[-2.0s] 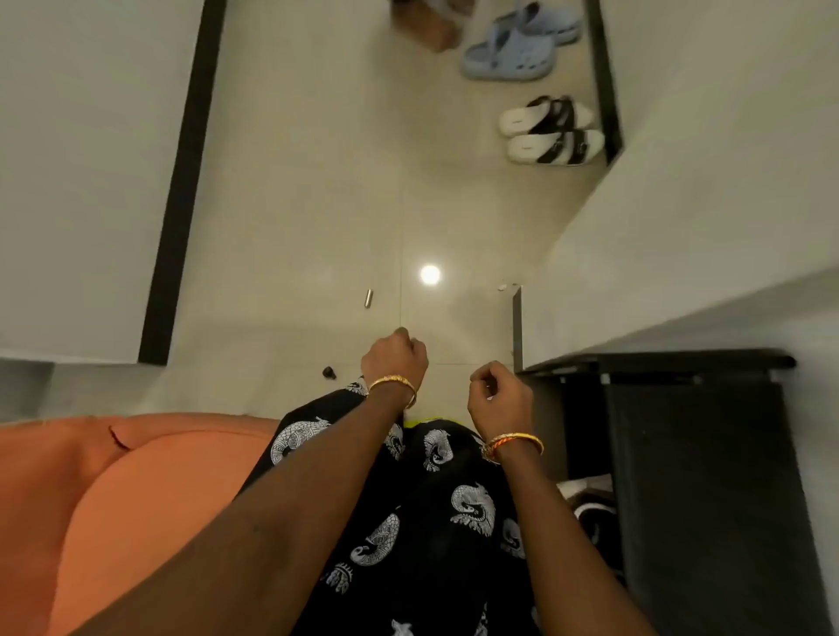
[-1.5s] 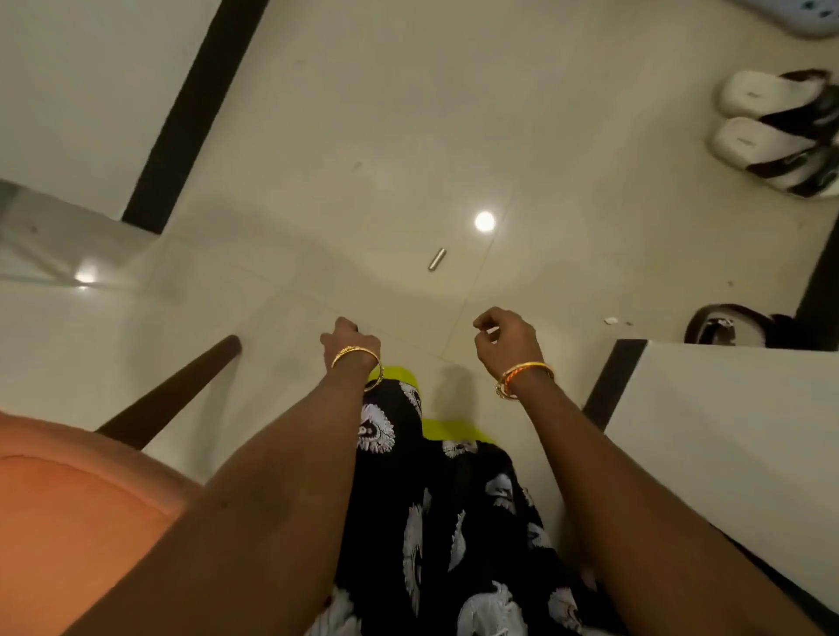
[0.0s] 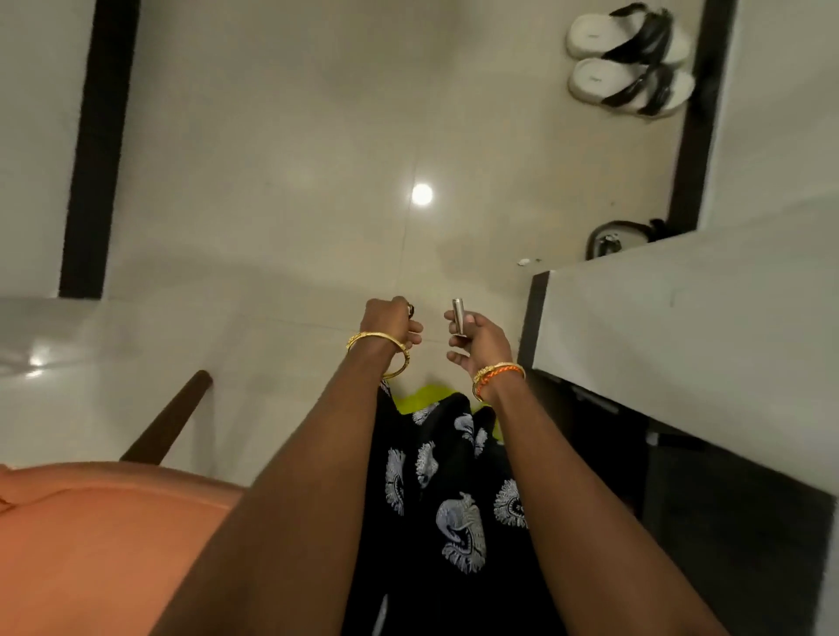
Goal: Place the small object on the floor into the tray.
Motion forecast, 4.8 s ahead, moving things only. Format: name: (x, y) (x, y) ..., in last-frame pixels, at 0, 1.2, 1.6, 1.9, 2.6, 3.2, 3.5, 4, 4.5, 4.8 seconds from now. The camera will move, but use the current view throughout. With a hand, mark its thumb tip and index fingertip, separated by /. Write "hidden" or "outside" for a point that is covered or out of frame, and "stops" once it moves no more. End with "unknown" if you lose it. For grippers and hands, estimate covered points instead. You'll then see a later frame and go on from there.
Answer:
small silver metal cylinder: (459, 316) outside outside outside outside stops
small round black and gold trinket: (409, 311) outside outside outside outside stops
left hand: (402, 306)/(413, 316) outside outside outside outside outside outside outside outside outside
right hand: (468, 323)/(446, 320) outside outside outside outside outside outside outside outside outside

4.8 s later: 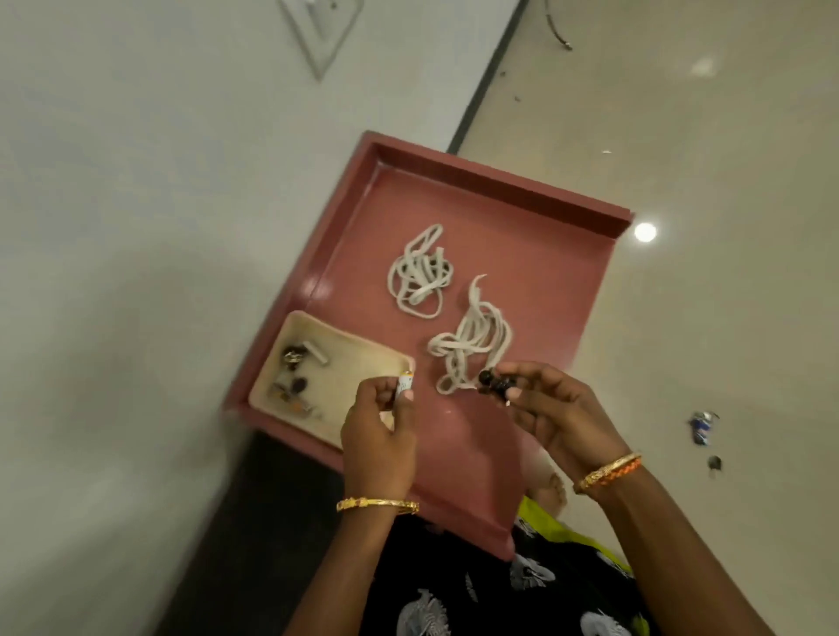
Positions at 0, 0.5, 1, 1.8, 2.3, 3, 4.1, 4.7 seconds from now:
small white tube-shaped item: (405, 383) (313, 377) (322, 374) stops
small black figurine: (497, 384) (348, 355) (332, 351) (316, 330) stops
blue figure keychain: (703, 428) (703, 428) (703, 428) (703, 428) (703, 428) (690, 436) (462, 382) (316, 361)
key with black head: (714, 464) (714, 464) (714, 464) (714, 464) (714, 464) (694, 465) (533, 355) (366, 351)
left hand: (398, 390)/(394, 384) (319, 376)/(308, 374) (307, 365)/(295, 370) (527, 353)/(524, 375) (689, 430)/(692, 421) (674, 422)/(686, 421) (466, 359)/(469, 349) (326, 356)/(314, 348)
right hand: (487, 400)/(484, 374) (355, 367)/(352, 357) (356, 360)/(341, 330) (601, 350)/(592, 361) (747, 485)/(744, 482) (693, 471)/(699, 469) (539, 361)/(541, 352) (373, 355)/(369, 353)

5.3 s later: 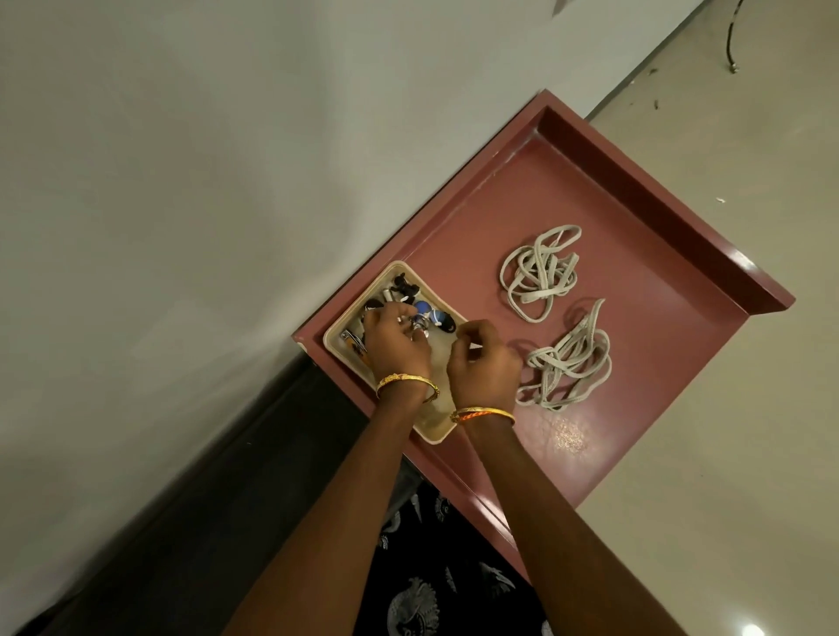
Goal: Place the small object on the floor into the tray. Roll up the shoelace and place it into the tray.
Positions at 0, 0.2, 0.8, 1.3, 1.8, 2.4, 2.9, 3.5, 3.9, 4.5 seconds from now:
white shoelace: (570, 362) (569, 343) (531, 382) (289, 543) hidden hidden hidden hidden hidden hidden
left hand: (417, 330)/(412, 309) (410, 342)/(408, 328) (430, 429)/(433, 364) outside unknown
right hand: (465, 340)/(460, 331) (524, 356)/(556, 323) (529, 399)/(532, 408) (199, 590)/(261, 574) unknown

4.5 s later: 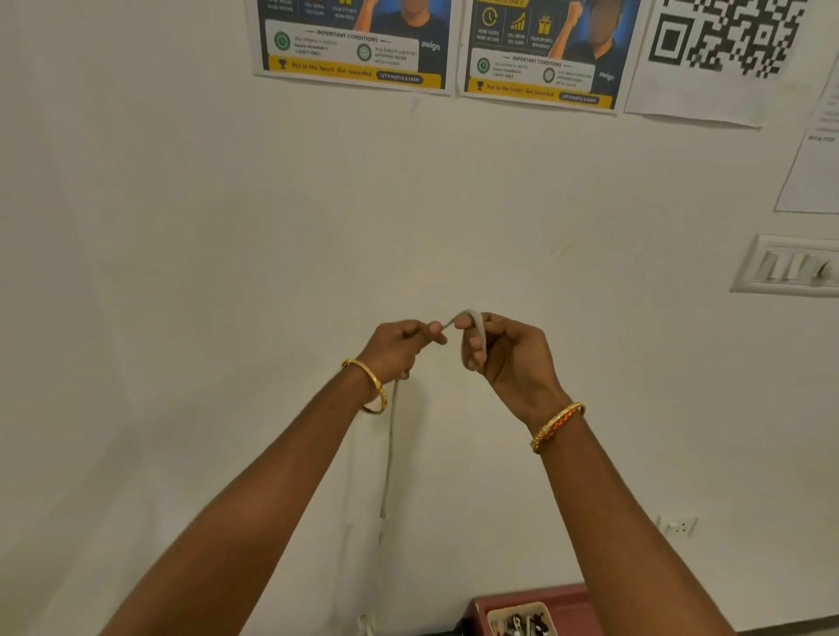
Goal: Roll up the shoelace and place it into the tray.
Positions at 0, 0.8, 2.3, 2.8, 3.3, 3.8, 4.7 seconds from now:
white shoelace: (475, 334) (452, 338) (488, 327) (511, 308) (476, 345) (491, 301) (491, 315)
left hand: (442, 323)/(448, 346) (448, 304)/(438, 311) (458, 305)/(461, 341) (484, 345)/(474, 378) (457, 320)/(452, 341) (411, 470)/(400, 448) (469, 362)/(472, 390)
right hand: (483, 325)/(455, 324) (460, 331)/(435, 332) (496, 301)/(485, 312) (516, 292)/(505, 285) (477, 323)/(464, 360) (501, 268)/(481, 281) (499, 299)/(485, 291)

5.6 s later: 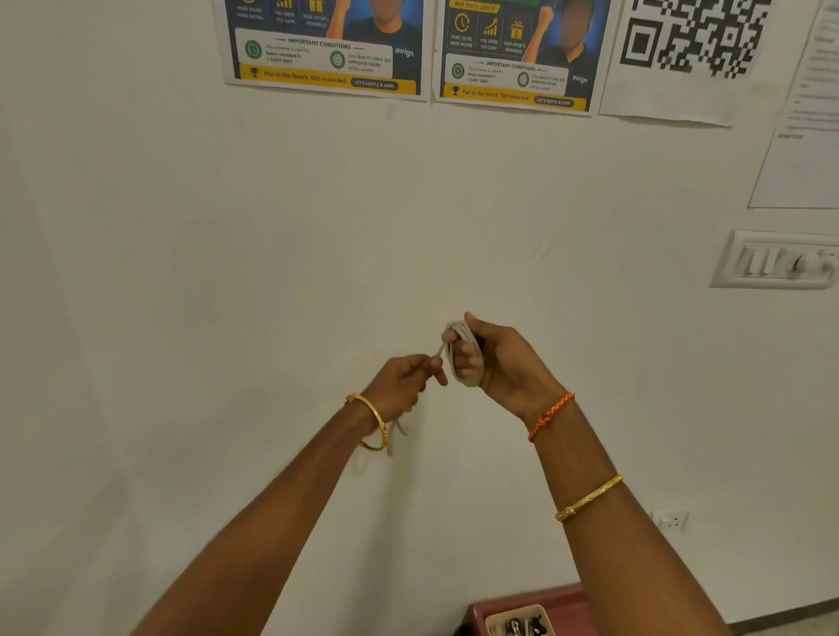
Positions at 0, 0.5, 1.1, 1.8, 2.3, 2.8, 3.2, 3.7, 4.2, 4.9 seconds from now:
white shoelace: (463, 353) (507, 306) (459, 396) (475, 352) (455, 348) (461, 348) (449, 377) (443, 396) (479, 562) outside
left hand: (438, 357)/(444, 385) (435, 415)/(429, 445) (390, 356)/(389, 381) (422, 367)/(417, 399) (412, 340)/(416, 366) (436, 373)/(436, 393) (426, 352)/(436, 357) (436, 390)/(450, 394) (467, 555)/(460, 532) outside
right hand: (466, 311)/(444, 332) (512, 286)/(498, 290) (456, 363)/(451, 402) (474, 340)/(462, 352) (462, 310)/(436, 334) (453, 335)/(443, 358) (446, 326)/(435, 380) (446, 349)/(438, 384) (467, 531)/(466, 546) outside

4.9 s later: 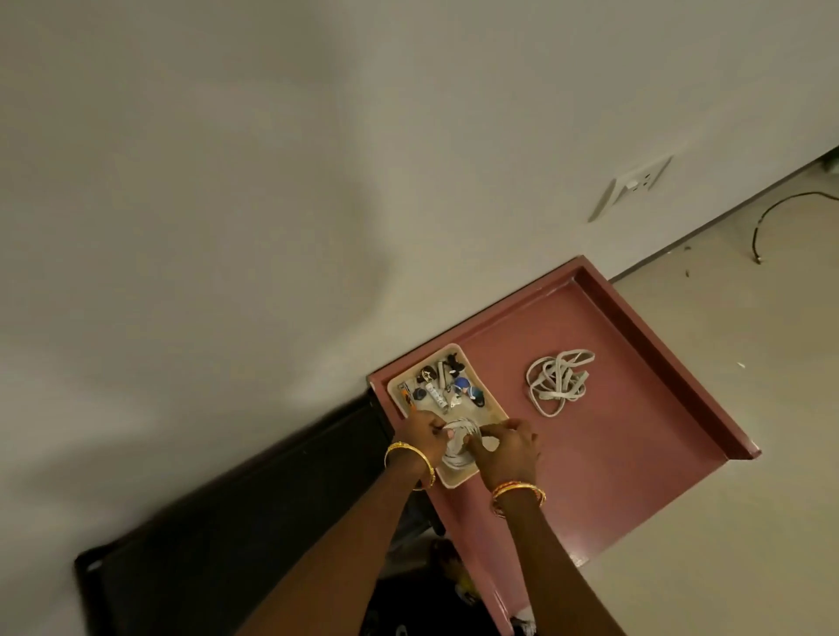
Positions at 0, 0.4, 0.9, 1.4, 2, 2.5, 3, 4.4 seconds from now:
white shoelace: (558, 380) (558, 380) (561, 370) (494, 355) (49, 547) outside hidden hidden
left hand: (452, 430)/(447, 427) (443, 427)/(442, 426) (443, 441)/(439, 431) (493, 420)/(439, 332) outside outside unknown
right hand: (470, 436)/(477, 434) (463, 458)/(472, 458) (549, 407)/(551, 383) (511, 343)/(515, 346) (171, 441)/(153, 441) unknown

